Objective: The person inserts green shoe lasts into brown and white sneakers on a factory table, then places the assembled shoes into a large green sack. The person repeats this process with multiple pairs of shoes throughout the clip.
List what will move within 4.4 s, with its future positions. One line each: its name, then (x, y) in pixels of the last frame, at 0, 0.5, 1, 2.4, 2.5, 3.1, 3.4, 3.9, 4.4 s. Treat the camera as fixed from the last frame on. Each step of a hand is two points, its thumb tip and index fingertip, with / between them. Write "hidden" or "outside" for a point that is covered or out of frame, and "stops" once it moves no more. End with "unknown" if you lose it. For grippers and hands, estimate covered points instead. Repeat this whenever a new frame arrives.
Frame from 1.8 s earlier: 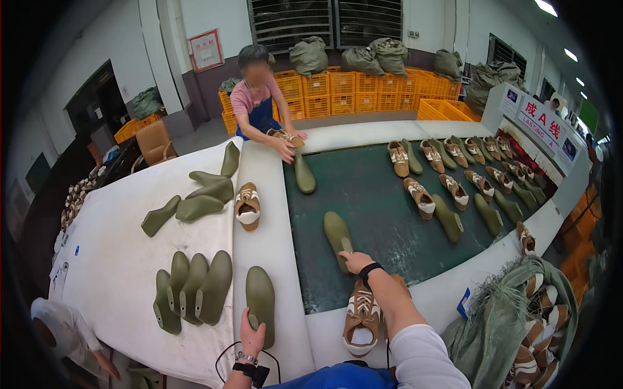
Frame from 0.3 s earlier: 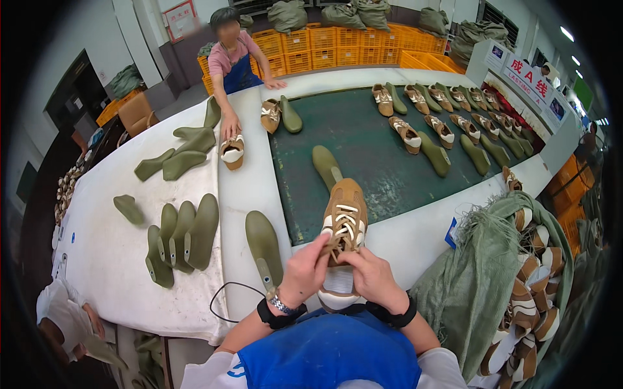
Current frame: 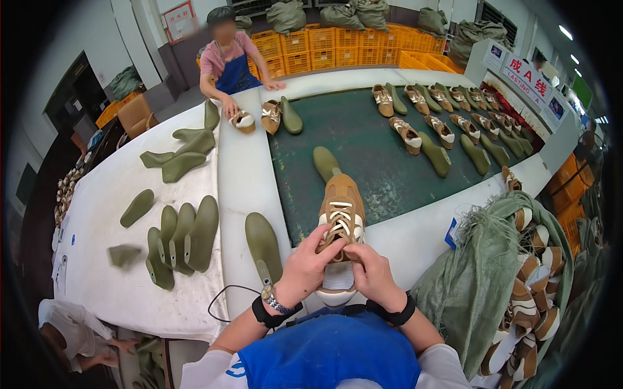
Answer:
brown and white sneaker: (341, 233) (318, 240) (302, 186) (322, 166) stops
brown and white sneaker: (352, 241) (352, 241) (352, 241) (352, 241) (352, 241) (384, 264) (382, 264) (360, 258) (360, 258)
brown and white sneaker: hidden hidden hidden hidden hidden (503, 346) (516, 358) (408, 269) (399, 269)
left hand: (323, 256)/(340, 240) (302, 257)/(311, 252) (272, 255)/(265, 234) (315, 274)/(320, 254) (330, 279)/(338, 258) (361, 298)/(363, 289) (360, 298)/(361, 289) (347, 295)/(349, 286) (340, 295)/(344, 286)
right hand: (356, 264)/(349, 251) (346, 257)/(350, 235) (307, 200)/(306, 191) (417, 287)/(416, 278) (427, 295)/(426, 287) (498, 363)/(492, 364) (494, 361)/(509, 355) (401, 286)/(399, 281) (551, 310)/(556, 305)

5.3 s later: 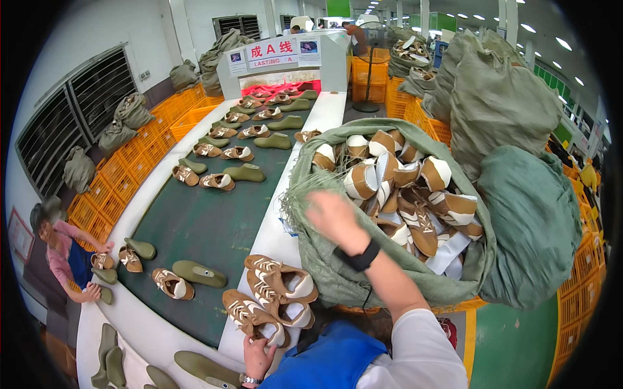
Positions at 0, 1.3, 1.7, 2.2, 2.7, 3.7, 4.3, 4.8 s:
green shoe last: (207, 370) (207, 370) (207, 370) (207, 370) (180, 313) (187, 316) (178, 312) (178, 312)
brown and white sneaker: (279, 303) (279, 303) (268, 303) (259, 296) (269, 297) (273, 293) stops
brown and white sneaker: hidden (237, 298) (154, 312) (120, 309) stops
brown and white sneaker: hidden hidden hidden hidden hidden (420, 221) (261, 327) (190, 335)
left hand: (275, 347)/(267, 342) (241, 326)/(244, 316) (144, 336)/(147, 338) (234, 370)/(211, 368) (202, 324)/(188, 316) (215, 327)/(208, 319) (243, 318)/(251, 284) (220, 339)/(238, 328)
right hand: (311, 213)/(309, 200) (268, 313)/(254, 295) (290, 319)/(281, 310) (276, 342)/(266, 337) (298, 326)/(287, 319) (421, 231)/(431, 228) (365, 271)/(359, 240) (268, 282)/(260, 266)

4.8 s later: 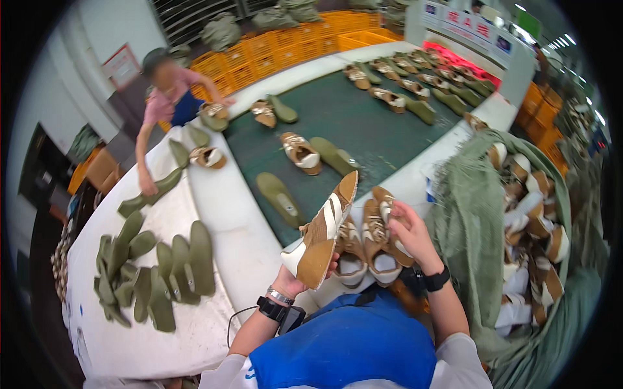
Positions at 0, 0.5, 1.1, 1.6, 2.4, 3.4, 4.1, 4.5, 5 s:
green shoe last: (201, 257) (203, 240) (203, 254) (226, 242) (237, 256) (237, 256) (237, 256) (235, 254) (242, 255)
brown and white sneaker: (349, 255) (349, 255) (341, 242) (339, 244) (297, 247) (299, 237) (285, 246) (277, 211) (253, 178)
brown and white sneaker: (322, 231) (184, 187) stops
left hand: (302, 243)/(326, 244) (196, 218)/(194, 218) (206, 271)/(202, 260) (248, 272)/(221, 250) (299, 266)/(285, 249) (289, 259)/(289, 243) (277, 261)/(280, 248) (273, 255)/(260, 242) (271, 263)/(271, 261)
right hand: (391, 224)/(393, 204) (374, 246)/(371, 234) (344, 273)/(343, 266) (346, 262)/(338, 241) (320, 252)/(315, 242) (322, 254)/(314, 253) (315, 279)/(308, 259) (289, 225)/(285, 215) (274, 195)/(264, 187)

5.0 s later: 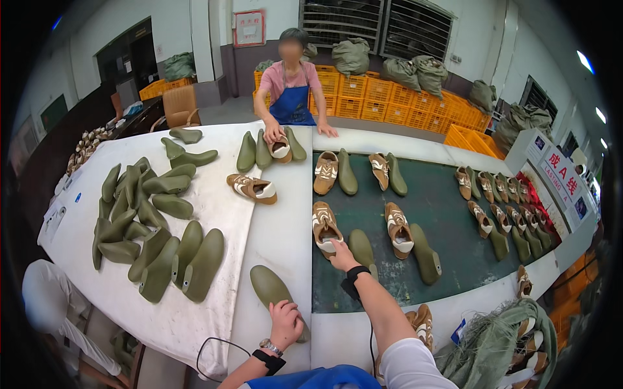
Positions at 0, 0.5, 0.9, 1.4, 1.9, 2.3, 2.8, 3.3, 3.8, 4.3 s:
green shoe last: (275, 296) (279, 303) (279, 303) (280, 307) (281, 307) (280, 301) stops
brown and white sneaker: (327, 230) (353, 241) stops
brown and white sneaker: (423, 326) (423, 326) (419, 345) (432, 356) (432, 356) (432, 356) (432, 356) (433, 345) (422, 335) (416, 334)
brown and white sneaker: hidden hidden hidden outside outside (507, 371) (338, 315) (350, 331) (344, 336) (339, 333)
left hand: (297, 319)/(299, 317) (286, 323)/(287, 322) (281, 316)/(282, 316) (286, 312)/(286, 310) (289, 312)/(285, 313) (312, 324)/(320, 319) (349, 347)/(351, 332) (339, 346)/(321, 357) (331, 353)/(311, 357) (307, 356)/(318, 345)
right hand: (335, 255)/(330, 242) (401, 321)/(398, 304) (412, 376)/(425, 365) outside outside outside (355, 355)/(362, 356) (415, 357)/(427, 349) (423, 354)/(428, 338) outside

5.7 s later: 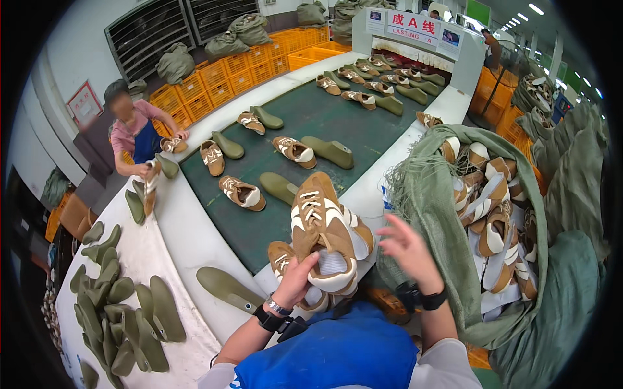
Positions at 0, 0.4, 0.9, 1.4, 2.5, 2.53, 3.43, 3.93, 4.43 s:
green shoe last: (230, 290) (230, 290) (230, 290) (230, 290) (230, 290) (230, 290) (227, 279) (242, 226) (237, 220)
brown and white sneaker: (358, 231) (358, 231) (358, 231) (358, 231) (358, 231) (358, 231) (358, 231) (358, 231) (337, 217)
brown and white sneaker: (285, 267) (285, 267) (285, 267) (285, 267) (285, 267) (285, 267) (271, 278) (287, 276) (287, 276)
brown and white sneaker: (323, 233) (301, 247) (295, 250) (160, 223) (150, 227) stops
brown and white sneaker: hidden hidden hidden hidden (263, 250) (262, 251) (149, 265) stops
left hand: (317, 256)/(322, 245) (263, 225)/(287, 220) (274, 245)/(281, 240) (151, 237)/(161, 238) (275, 266)/(281, 260) (265, 267)/(272, 262) (260, 289)/(246, 278) (257, 241)/(240, 226) (314, 271)/(307, 254)
right hand: (380, 246)/(383, 218) (336, 281)/(329, 243) (323, 274)/(320, 246) (406, 238)/(408, 218) (300, 290)/(294, 273) (302, 287)/(295, 269) (309, 298)/(301, 290) (364, 270)/(363, 260) (347, 230)/(349, 218)

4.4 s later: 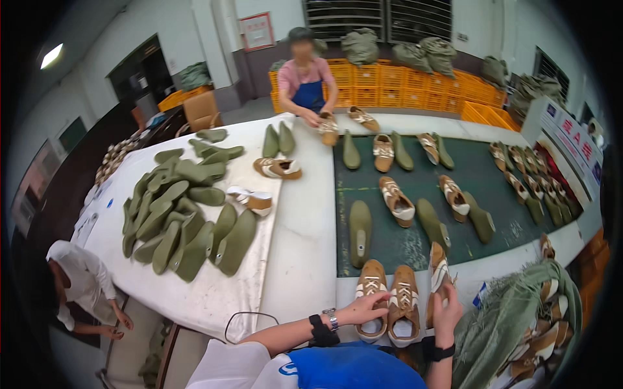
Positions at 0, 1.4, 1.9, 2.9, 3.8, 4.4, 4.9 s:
brown and white sneaker: (438, 282) (379, 280) (387, 284) (355, 277) hidden hidden hidden
left hand: (387, 310)/(393, 293) (368, 301)/(370, 287) (367, 303)/(382, 297) (327, 307)/(325, 292) (295, 332)/(304, 324) (298, 317)/(314, 308) (302, 311)/(301, 289)
right hand: (437, 297)/(445, 289) (389, 306)/(382, 295) (400, 301)/(403, 293) (362, 302)/(367, 287) (393, 385)/(389, 383) outside outside

